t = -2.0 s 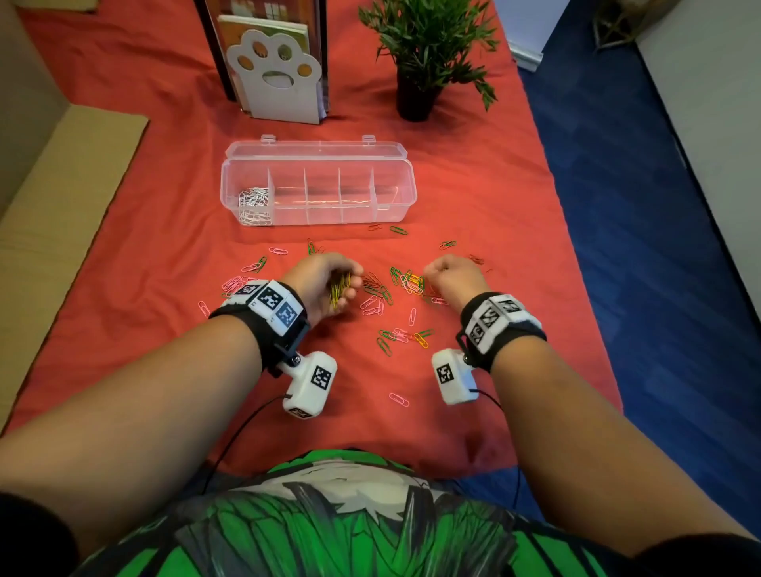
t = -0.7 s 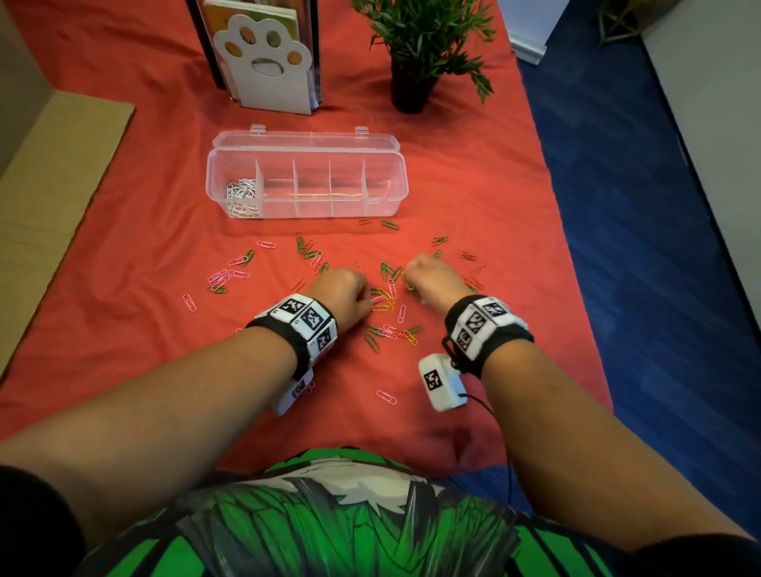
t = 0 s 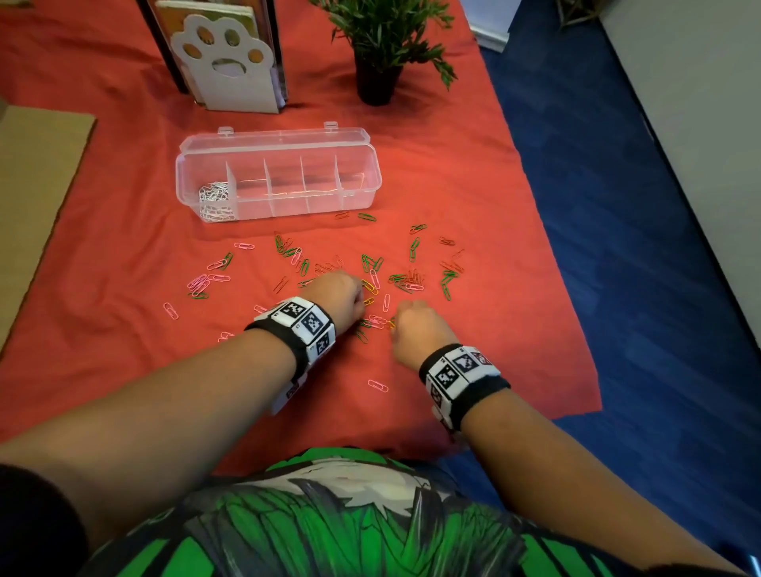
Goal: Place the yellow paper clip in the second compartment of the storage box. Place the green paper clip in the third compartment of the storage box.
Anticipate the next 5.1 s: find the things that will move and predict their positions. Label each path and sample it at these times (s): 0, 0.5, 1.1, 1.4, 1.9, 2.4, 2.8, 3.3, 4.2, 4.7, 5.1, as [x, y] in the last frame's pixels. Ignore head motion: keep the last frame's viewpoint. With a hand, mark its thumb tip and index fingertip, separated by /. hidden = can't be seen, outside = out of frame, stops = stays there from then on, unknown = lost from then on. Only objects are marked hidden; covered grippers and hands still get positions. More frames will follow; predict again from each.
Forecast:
bunch of yellow paper clips: hidden [337, 289] hidden hidden hidden [313, 263] [240, 187] [252, 193] stops
bunch of yellow paper clips: [416, 286] [421, 295] [422, 292] [422, 290] [423, 288] [409, 264] [355, 242] [335, 221] hidden hidden hidden
left hand: [361, 301]/[358, 303] [336, 274]/[336, 274] [367, 293]/[369, 290] [362, 287]/[363, 291] [370, 290]/[367, 285] [315, 242]/[318, 246] [231, 162]/[240, 162] [227, 136]/[230, 135] [197, 287]/[213, 279] [189, 294]/[207, 287] [202, 268]/[212, 262]
right hand: [397, 329]/[401, 312] [415, 278]/[414, 283] [398, 330]/[395, 311] [396, 315]/[396, 321] [411, 273]/[400, 264] [399, 253]/[384, 233] [353, 235]/[329, 220] [334, 203]/[319, 201] [298, 233]/[287, 238] [296, 260]/[297, 255] [302, 237]/[296, 237]

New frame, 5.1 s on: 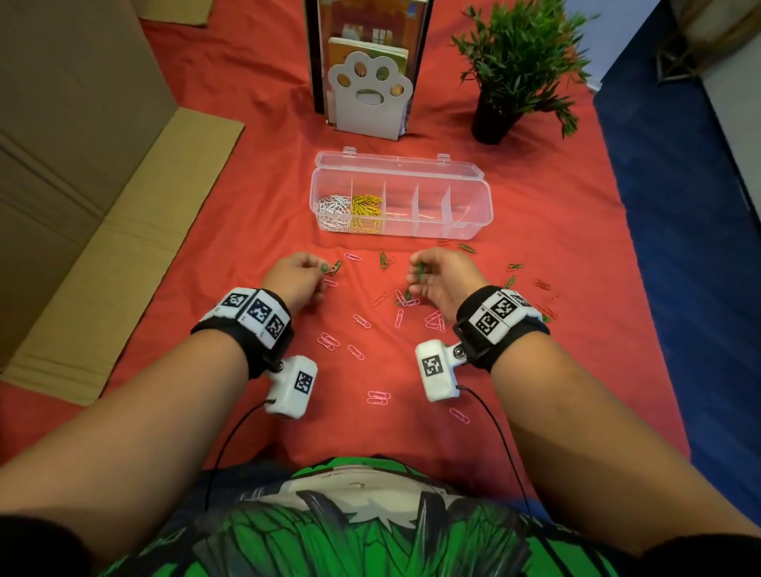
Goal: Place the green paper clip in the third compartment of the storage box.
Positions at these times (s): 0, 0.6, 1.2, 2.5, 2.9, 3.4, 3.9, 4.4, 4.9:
bunch of green paper clips: [323, 269] hidden hidden hidden [384, 277] [398, 288] [413, 300] hidden hidden
bunch of green paper clips: [420, 270] hidden hidden hidden [460, 287] [496, 303] [495, 304] [494, 305] hidden
left hand: [318, 273]/[330, 269] [326, 256]/[338, 258] [338, 250]/[344, 266] [377, 262]/[375, 269] [387, 272]/[401, 269] [412, 346]/[411, 339] [412, 294]/[427, 298] [435, 316]/[424, 305] [435, 306]/[437, 296]
right hand: [416, 260]/[413, 260] [414, 286]/[427, 277] [424, 285]/[417, 288] [440, 277]/[428, 269] [456, 277]/[449, 272] [490, 296]/[482, 284] [462, 298]/[466, 277] [490, 291]/[487, 292] [457, 309]/[468, 298]

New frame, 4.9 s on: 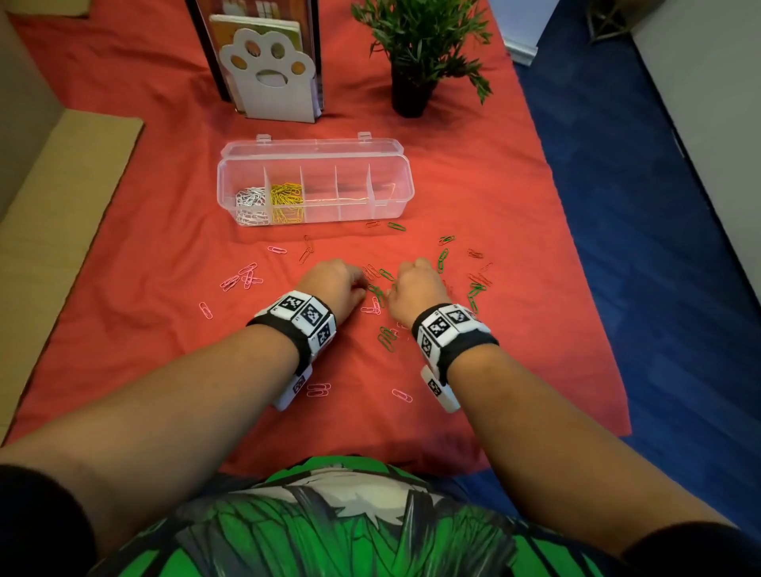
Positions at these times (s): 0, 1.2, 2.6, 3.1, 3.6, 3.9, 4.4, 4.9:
bunch of green paper clips: hidden [329, 282] [340, 269] hidden hidden hidden [353, 277] hidden
left hand: [365, 289]/[368, 278] [328, 270]/[337, 274] [338, 273]/[345, 275] [368, 282]/[350, 299] [355, 300]/[344, 293] [348, 292]/[338, 298] [358, 260]/[374, 263] [385, 262]/[392, 255]
right hand: [390, 289]/[402, 277] [391, 274]/[390, 261] [431, 288]/[426, 289] [440, 284]/[430, 286] [433, 284]/[432, 280] [418, 278]/[415, 281] [445, 252]/[460, 254] [433, 257]/[436, 251]

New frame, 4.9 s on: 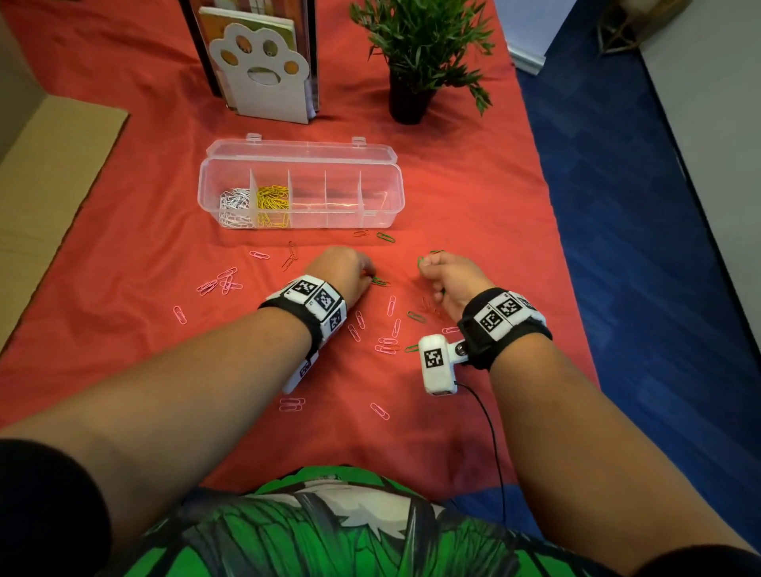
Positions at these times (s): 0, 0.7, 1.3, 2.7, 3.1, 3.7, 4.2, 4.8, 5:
bunch of green paper clips: hidden hidden hidden [293, 233] [306, 199] stops
left hand: [369, 274]/[377, 267] [372, 279]/[373, 273] [340, 269]/[337, 281] [284, 209]/[307, 210] [288, 155]/[292, 148] [234, 237]/[241, 223] [322, 308]/[329, 299] [415, 350]/[420, 339] [414, 350]/[413, 340]
right hand: [420, 271]/[422, 266] [406, 264]/[406, 268] [403, 260]/[397, 249] [370, 249]/[365, 246] [374, 211]/[364, 204] [304, 183]/[290, 157] [398, 266]/[391, 269] [454, 320]/[444, 319] [482, 310]/[471, 306]

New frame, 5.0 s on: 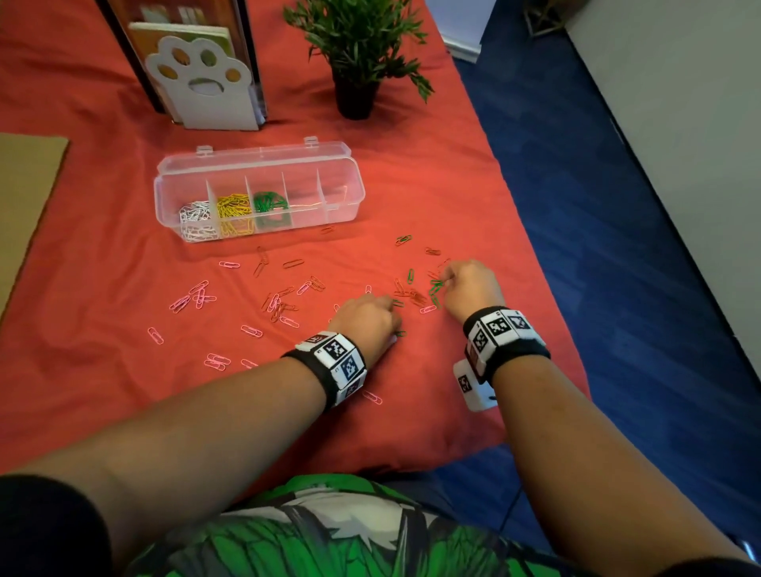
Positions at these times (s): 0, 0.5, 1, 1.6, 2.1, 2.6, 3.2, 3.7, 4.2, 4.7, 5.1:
small bunch of green paper clips: hidden hidden hidden hidden hidden [465, 280] [455, 266] [447, 254] [422, 246] [395, 237] [372, 230]
left hand: [396, 333]/[394, 324] [376, 290]/[392, 288] [398, 280]/[392, 290] [388, 270]/[395, 276] [413, 264]/[412, 260] [412, 269]/[406, 267] [398, 241]/[394, 249] [382, 255]/[381, 252] [367, 246]/[370, 241] [364, 252]/[359, 256] [295, 229]/[311, 227]
right hand: [455, 285]/[443, 283] [432, 289]/[427, 282] [427, 296]/[413, 290] [432, 301]/[433, 296] [438, 300]/[432, 285] [464, 273]/[460, 265] [437, 270]/[436, 271] [447, 240]/[435, 236] [406, 229]/[390, 231] [400, 245]/[397, 236] [368, 223]/[355, 212]

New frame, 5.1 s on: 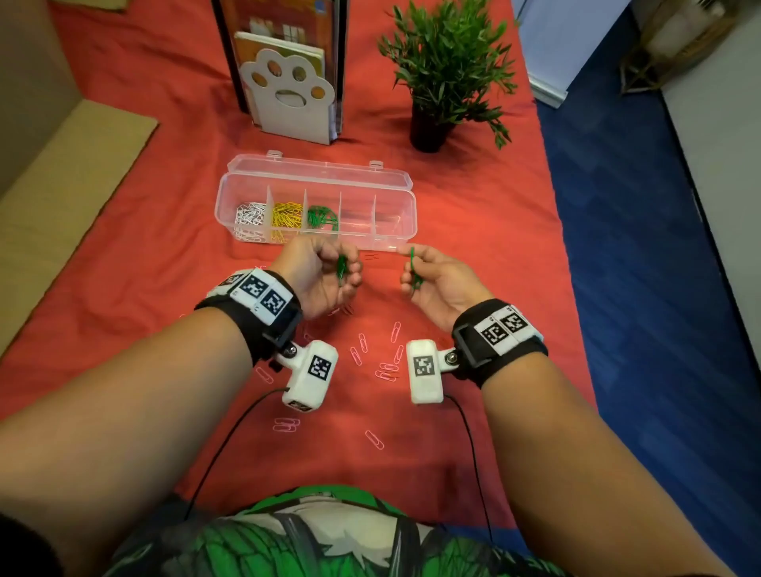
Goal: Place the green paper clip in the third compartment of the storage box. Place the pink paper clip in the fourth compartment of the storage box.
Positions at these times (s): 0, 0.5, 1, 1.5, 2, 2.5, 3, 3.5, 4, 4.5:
small bunch of green paper clips: [414, 271] [388, 256] hidden hidden hidden hidden hidden hidden hidden hidden
bunch of pink paper clips: hidden hidden hidden hidden hidden [257, 369] [248, 358] [239, 348] [230, 338] hidden
left hand: [338, 259]/[354, 260] [305, 184]/[311, 177] [276, 289]/[284, 283] [284, 428]/[286, 406] [284, 422]/[294, 418] [260, 358]/[272, 359] [252, 370]/[260, 355] [237, 365]/[241, 356] [233, 322]/[239, 326] [243, 357]/[229, 354]
right hand: [411, 263]/[401, 250] [383, 245]/[373, 236] [342, 209]/[333, 188] [366, 388]/[370, 393] [371, 426]/[367, 420] [406, 347]/[398, 350] [384, 333]/[392, 311] [362, 349]/[363, 327] [365, 319]/[352, 318] [319, 324]/[309, 331]

